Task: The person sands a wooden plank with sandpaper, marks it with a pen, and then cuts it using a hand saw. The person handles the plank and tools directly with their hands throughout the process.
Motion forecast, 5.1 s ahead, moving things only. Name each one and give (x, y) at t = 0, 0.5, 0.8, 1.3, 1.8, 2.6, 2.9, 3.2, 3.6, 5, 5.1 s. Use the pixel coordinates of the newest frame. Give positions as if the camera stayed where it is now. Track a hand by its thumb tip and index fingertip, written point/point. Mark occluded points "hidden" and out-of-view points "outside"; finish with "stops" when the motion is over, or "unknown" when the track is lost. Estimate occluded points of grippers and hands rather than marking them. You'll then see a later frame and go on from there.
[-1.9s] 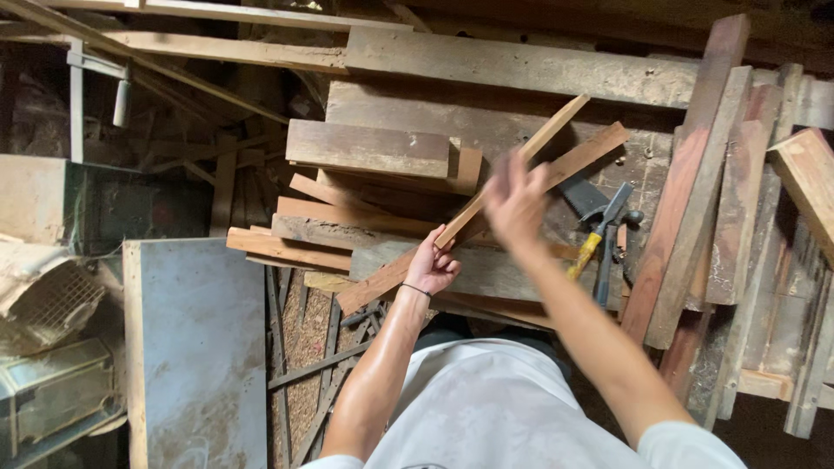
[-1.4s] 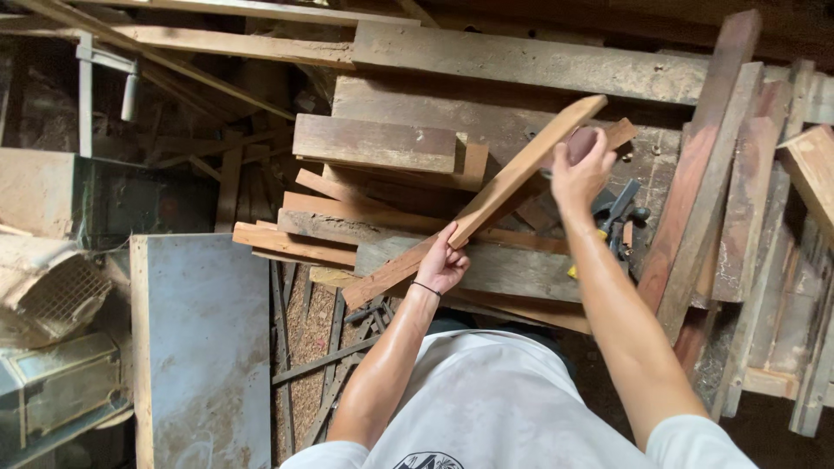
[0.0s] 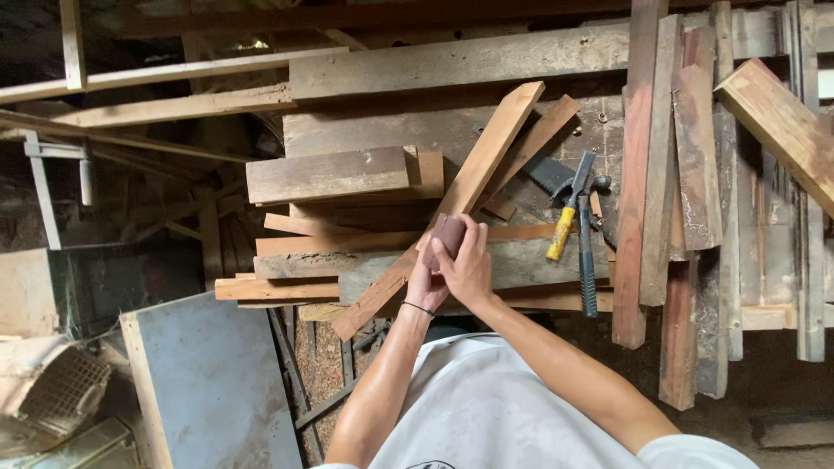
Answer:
sandpaper roll: (446, 240) (483, 206) (438, 242) (447, 240) (453, 228) (442, 237) (442, 218) (455, 208) (500, 140) (543, 98) (556, 86)
left hand: (434, 237)/(440, 245) (432, 246)/(437, 256) (431, 249)/(450, 234) (439, 248)/(451, 234) (435, 250)/(446, 240) (445, 269)/(428, 242) (441, 252)/(440, 246) (443, 249)/(437, 238) stops
right hand: (436, 243)/(462, 217) (481, 197)/(516, 163) (422, 254)/(450, 206) (428, 268)/(443, 211) (424, 261)/(435, 234) (426, 247)/(441, 226) (417, 242)/(421, 221) (438, 223)/(439, 214) (478, 137)/(487, 135) (530, 86)/(535, 92) (549, 66)/(551, 76)

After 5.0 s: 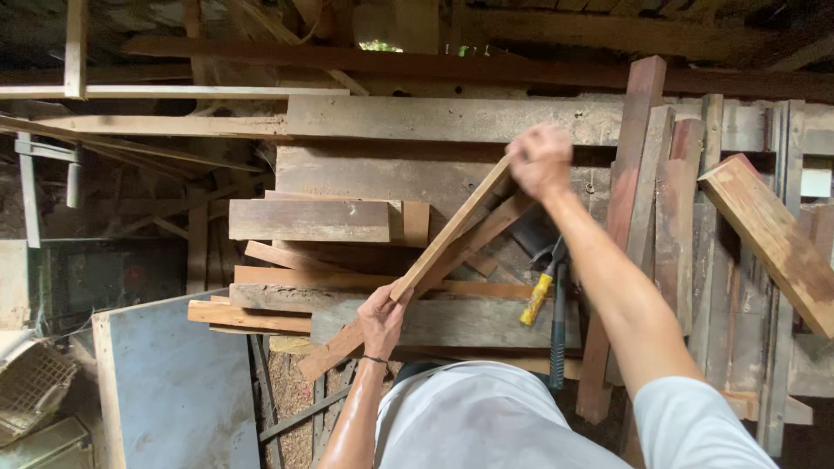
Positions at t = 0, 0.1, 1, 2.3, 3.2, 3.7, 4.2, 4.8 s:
light wooden plank: (459, 221) (457, 220) (452, 226) (461, 216) (461, 225) (474, 232) (459, 246) (466, 244)
sandpaper roll: (526, 156) (540, 147) (492, 157) (433, 234) (524, 137) (442, 278) (455, 273) (552, 268)
left hand: (407, 292)/(402, 281) (408, 292)/(403, 280) (406, 292)/(404, 276) (409, 292)/(405, 277) (412, 284)/(407, 275) (411, 300)/(417, 301) (401, 303)/(402, 294) (423, 329)/(404, 304)
right hand: (514, 143)/(520, 148) (534, 128)/(537, 135) (476, 151)/(485, 151) (417, 234)/(424, 237) (513, 119)/(518, 124) (424, 290)/(425, 278) (438, 263)/(445, 256) (532, 227)/(545, 222)

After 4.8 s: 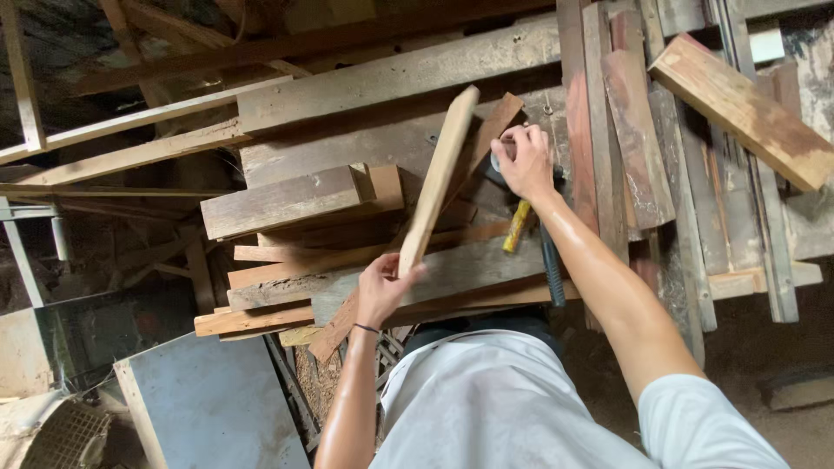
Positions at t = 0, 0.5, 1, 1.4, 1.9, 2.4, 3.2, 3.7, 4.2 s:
light wooden plank: (438, 182) (424, 189) (436, 196) (484, 182) (459, 184) (454, 190) (447, 201) (499, 183) (601, 163)
sandpaper roll: (508, 154) (525, 145) stops
claw hammer: (549, 248) (549, 248) (549, 248) (549, 248) (549, 248) (546, 236) (541, 197) stops
long reddish wooden beam: (580, 143) (580, 143) (580, 143) (580, 143) (580, 143) (580, 143) (580, 143) (580, 143) (556, 98)
left hand: (420, 272)/(398, 260) (400, 259)/(410, 247) (416, 275)/(416, 260) (461, 282)/(465, 259) (467, 235)/(457, 228) (446, 232)/(450, 232) (454, 254)/(427, 234) (487, 248)/(467, 218) (570, 242)/(562, 201)
right hand: (495, 146)/(506, 139) (543, 197)/(547, 197) (514, 250)/(523, 251) (478, 257)/(476, 236) (486, 257)/(486, 236) (536, 256)/(561, 238) (493, 227)/(509, 223) (582, 252)/(616, 251) (560, 284)/(608, 266)

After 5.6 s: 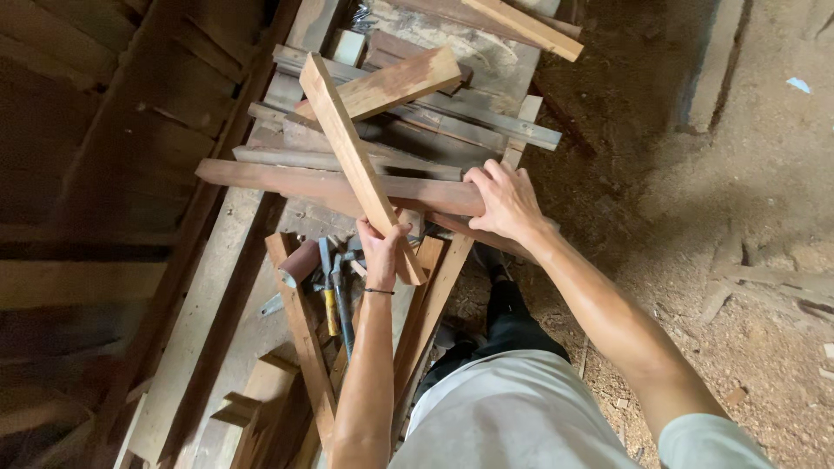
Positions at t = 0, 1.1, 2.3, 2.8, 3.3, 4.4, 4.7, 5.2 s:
light wooden plank: (361, 169) (367, 178) (341, 189) (345, 192) (345, 193) (347, 188) (341, 187) (339, 185)
hand saw: (317, 287) (317, 287) (317, 287) (317, 287) (317, 287) (356, 268) (357, 273) (391, 268)
long reddish wooden beam: (345, 186) (353, 203) stops
left hand: (406, 227)/(379, 213) (400, 228)/(383, 221) (378, 225)/(370, 220) (404, 235)/(378, 224) (404, 221)/(376, 211) (391, 209)/(376, 206) (386, 208)/(374, 206) (383, 209)/(369, 207)
right hand: (473, 228)/(472, 182) (463, 240)/(468, 219) (435, 231)/(437, 236) (443, 232)/(443, 236) (449, 228)/(458, 225) (434, 239)/(447, 238) (438, 254)/(452, 256) (445, 257)/(460, 264)

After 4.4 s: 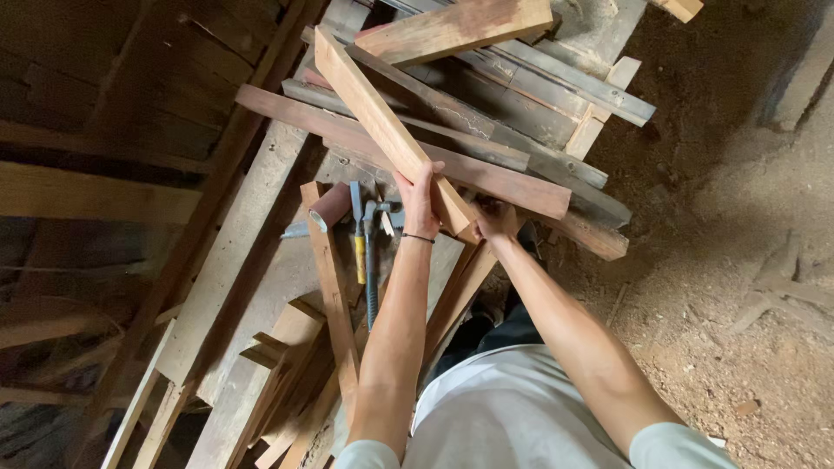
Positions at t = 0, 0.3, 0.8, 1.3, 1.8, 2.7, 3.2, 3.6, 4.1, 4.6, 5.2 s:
light wooden plank: (394, 134) (388, 132) (385, 129) (375, 139) (380, 208) (363, 242) stops
hand saw: (388, 224) (389, 229) (426, 228) (426, 222) (418, 217) (431, 221) (456, 226) (449, 224) (463, 231) (457, 233) (471, 241)
long reddish wooden beam: (404, 149) (404, 149) (404, 149) (404, 149) (404, 149) (404, 149) (394, 152) (389, 148) (384, 160) stops
wide grey weathered board: (391, 326) (391, 326) (391, 326) (391, 326) (391, 326) (391, 326) (391, 326) (391, 326) (391, 326) (418, 381) (397, 352)
left hand: (434, 163)/(415, 159) (428, 162)/(412, 159) (424, 162)/(407, 159) (408, 177)/(395, 174) (410, 260)/(369, 242) (550, 246)/(510, 204) (540, 203)/(525, 189) (523, 209)/(501, 173) (515, 289)/(483, 253) (481, 300)/(472, 271) (449, 266)/(434, 250)
right hand: (470, 201)/(483, 201) (472, 218)/(486, 221) (479, 222)/(493, 231) (472, 228)/(494, 230) (484, 217)/(504, 202) (497, 207)/(501, 206) (524, 199)/(507, 194) (513, 219)/(508, 206) (523, 209)/(522, 206) (508, 204)/(508, 208) (532, 197)/(529, 211)

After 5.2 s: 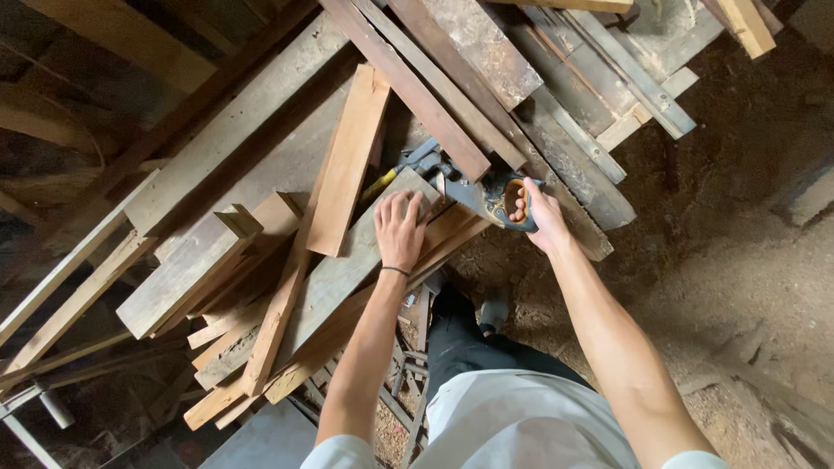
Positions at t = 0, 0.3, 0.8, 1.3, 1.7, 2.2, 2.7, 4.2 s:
hand saw: (459, 191) (470, 194) (516, 199) (516, 199) (545, 204) (548, 204) (536, 214) (568, 134)
left hand: (427, 214)/(419, 192) (482, 209)/(480, 187) (495, 209)/(491, 192) (477, 224)/(476, 205) (559, 220)/(572, 190) (500, 205)/(492, 174) (467, 201)/(461, 190) (410, 180)/(404, 173)
right hand: (530, 182)/(521, 194) (542, 191)/(535, 204) (596, 196)/(584, 213) (609, 192)/(596, 207) (646, 198)/(630, 214) (644, 204)/(630, 220) (629, 218)/(618, 232) (712, 169)/(689, 191)

